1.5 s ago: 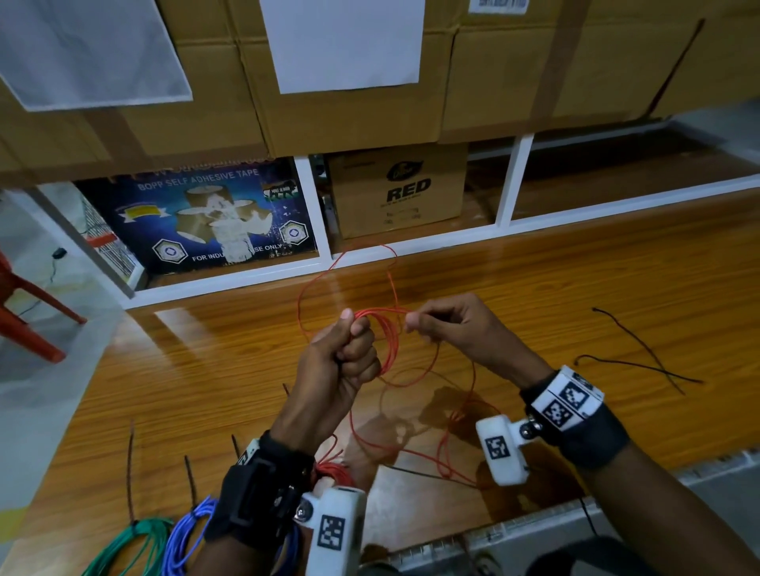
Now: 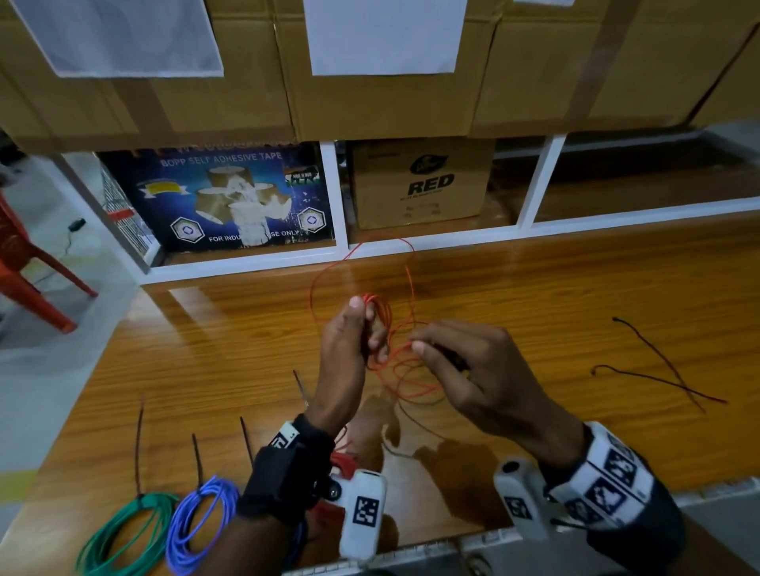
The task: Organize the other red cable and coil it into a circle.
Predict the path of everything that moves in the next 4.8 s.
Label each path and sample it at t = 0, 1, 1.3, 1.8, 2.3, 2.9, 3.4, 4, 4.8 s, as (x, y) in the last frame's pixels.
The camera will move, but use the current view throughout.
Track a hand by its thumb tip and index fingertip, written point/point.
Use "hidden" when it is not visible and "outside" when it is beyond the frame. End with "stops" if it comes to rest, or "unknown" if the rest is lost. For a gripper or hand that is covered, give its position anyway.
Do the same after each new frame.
thin red cable: (382, 327) (404, 366) (386, 368) (332, 350) (345, 362) (378, 395) (384, 402) (366, 363) (316, 327)
left hand: (358, 300)/(378, 324) (373, 332)/(379, 364) (350, 331)/(356, 362) (286, 328)/(295, 350) (311, 335)/(328, 364) (344, 357)/(360, 393) (358, 357)/(369, 397) (330, 333)/(327, 360) (282, 303)/(282, 328)
right hand: (419, 339)/(410, 344) (425, 324)/(431, 346) (458, 341)/(451, 352) (458, 394)/(453, 380) (352, 418)/(352, 409) (373, 355)/(373, 353) (374, 354)/(388, 397) (423, 362)/(422, 370) (456, 358)/(444, 371)

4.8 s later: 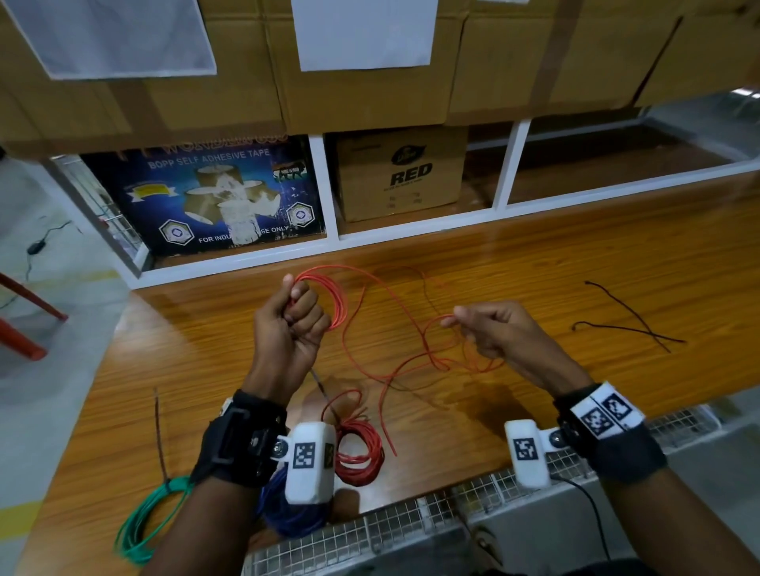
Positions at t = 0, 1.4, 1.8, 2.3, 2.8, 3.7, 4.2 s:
thin red cable: (330, 297) (325, 280) (328, 270) (349, 285) (418, 333) (321, 286) (325, 281)
left hand: (296, 278)/(301, 298) (293, 258)/(297, 277) (295, 250)/(299, 268) (317, 268)/(323, 284) (414, 307)/(395, 330) (329, 277)/(330, 301) (301, 261)/(307, 278)
right hand: (459, 314)/(448, 329) (474, 333)/(461, 308) (416, 351)/(415, 348) (462, 291)/(469, 284) (481, 287)/(482, 275) (512, 282)/(500, 288) (491, 322)/(485, 325)

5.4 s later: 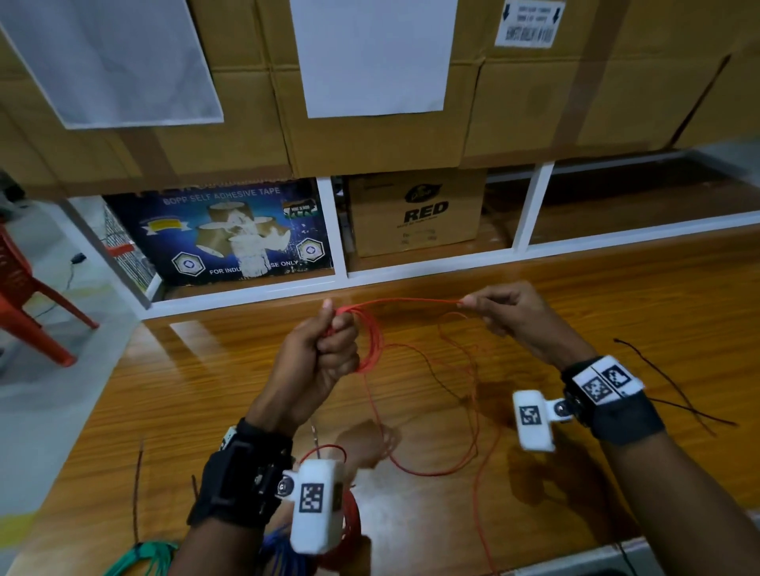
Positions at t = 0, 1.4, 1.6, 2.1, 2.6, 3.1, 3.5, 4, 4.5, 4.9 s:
thin red cable: (369, 337) (405, 379) (404, 385) (340, 355) (341, 350) (344, 325) (331, 332) (294, 331) (314, 348) (352, 386)
left hand: (329, 303)/(337, 327) (396, 349)/(394, 388) (390, 352)/(382, 386) (301, 332)/(304, 352) (303, 326)/(308, 347) (321, 288)/(333, 313) (294, 295)/(291, 317) (262, 304)/(266, 323) (302, 325)/(331, 359) (342, 360)/(357, 401)
right hand: (470, 302)/(461, 308) (404, 365)/(450, 352) (433, 357)/(452, 355) (478, 396)/(448, 370) (470, 313)/(481, 300) (398, 268)/(386, 256) (418, 317)/(409, 324) (379, 389)/(380, 390) (308, 387)/(313, 372) (349, 370)/(344, 317)

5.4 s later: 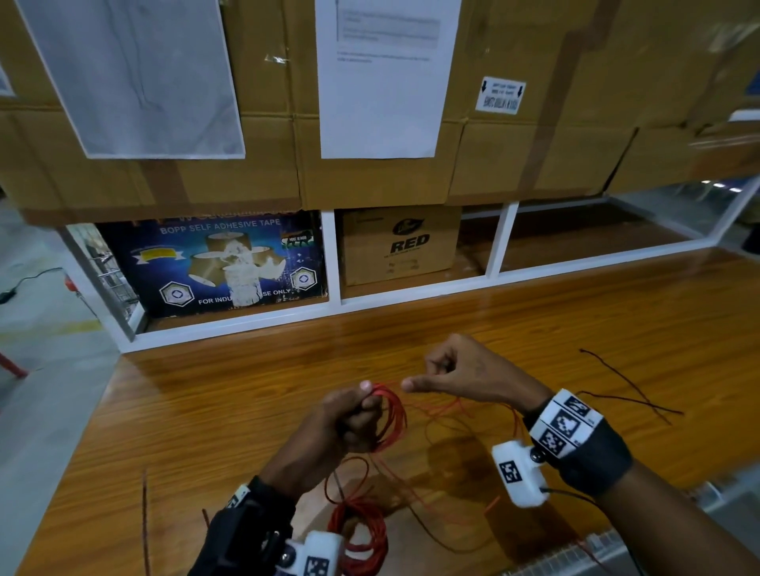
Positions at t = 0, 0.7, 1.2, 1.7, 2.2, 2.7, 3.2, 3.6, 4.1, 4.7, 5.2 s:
thin red cable: (391, 416) (332, 368) (322, 386) (315, 388) (338, 384) (333, 379) (396, 370) (405, 361) (350, 319) (409, 320) (372, 327)
left hand: (366, 381)/(364, 407) (294, 346)/(299, 366) (289, 360)/(293, 382) (282, 364)/(286, 376) (304, 364)/(313, 378) (301, 357)/(308, 373) (375, 338)/(384, 362) (368, 329)/(374, 349) (309, 302)/(327, 317) (396, 307)/(414, 341) (392, 325)/(386, 339)
right hand: (406, 387)/(447, 392) (448, 387)/(432, 372) (510, 317)/(505, 310) (539, 330)/(535, 357) (501, 363)/(509, 368) (509, 384)/(497, 381) (439, 320)/(416, 307) (446, 332)/(447, 350) (450, 363)/(447, 358) (414, 338)/(423, 321) (438, 375)/(430, 353)

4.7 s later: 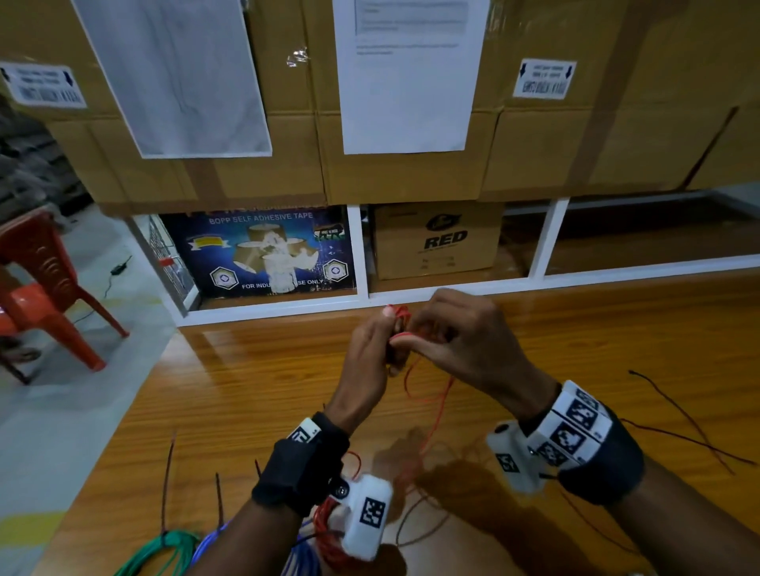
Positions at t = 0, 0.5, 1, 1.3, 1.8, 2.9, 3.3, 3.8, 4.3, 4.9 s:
thin red cable: (400, 323) (371, 326) (363, 339) (366, 305) (355, 328) (337, 278) (373, 286) (382, 333) (393, 363) (368, 325)
left hand: (389, 308)/(406, 344) (390, 326)/(385, 339) (383, 343)/(379, 354) (384, 306)/(383, 309) (376, 330)/(372, 330) (363, 274)/(362, 277) (397, 280)/(392, 291) (406, 336)/(403, 339) (398, 376)/(402, 374) (378, 307)/(381, 312)
right hand: (400, 342)/(414, 326) (433, 382)/(431, 357) (478, 307)/(463, 302) (417, 390)/(408, 396) (474, 325)/(463, 331) (441, 320)/(440, 282) (421, 321)/(424, 306) (458, 355)/(457, 348) (493, 366)/(500, 360) (520, 385)/(504, 371)

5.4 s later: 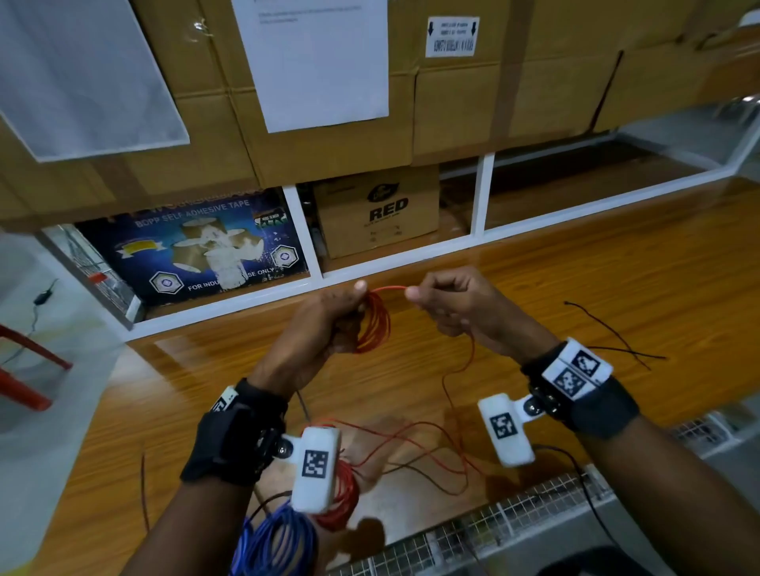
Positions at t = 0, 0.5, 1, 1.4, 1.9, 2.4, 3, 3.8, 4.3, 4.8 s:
thin red cable: (374, 319) (339, 295) (340, 300) (368, 322) (399, 354) (327, 318) (383, 344) (333, 294) (352, 307) (406, 354)
left hand: (366, 284)/(360, 312) (300, 280)/(304, 291) (307, 285)/(323, 300) (362, 303)/(381, 336) (369, 326)/(374, 344) (294, 304)/(304, 313) (372, 320)/(385, 347) (288, 277)/(301, 293) (332, 299)/(345, 311) (385, 329)/(401, 366)
right hand: (411, 292)/(421, 308) (446, 314)/(436, 306) (384, 368)/(388, 372) (380, 321)/(379, 310) (422, 311)/(427, 319) (426, 355)/(417, 353) (382, 333)/(397, 328) (437, 344)/(424, 333) (393, 387)/(398, 399) (410, 337)/(414, 326)

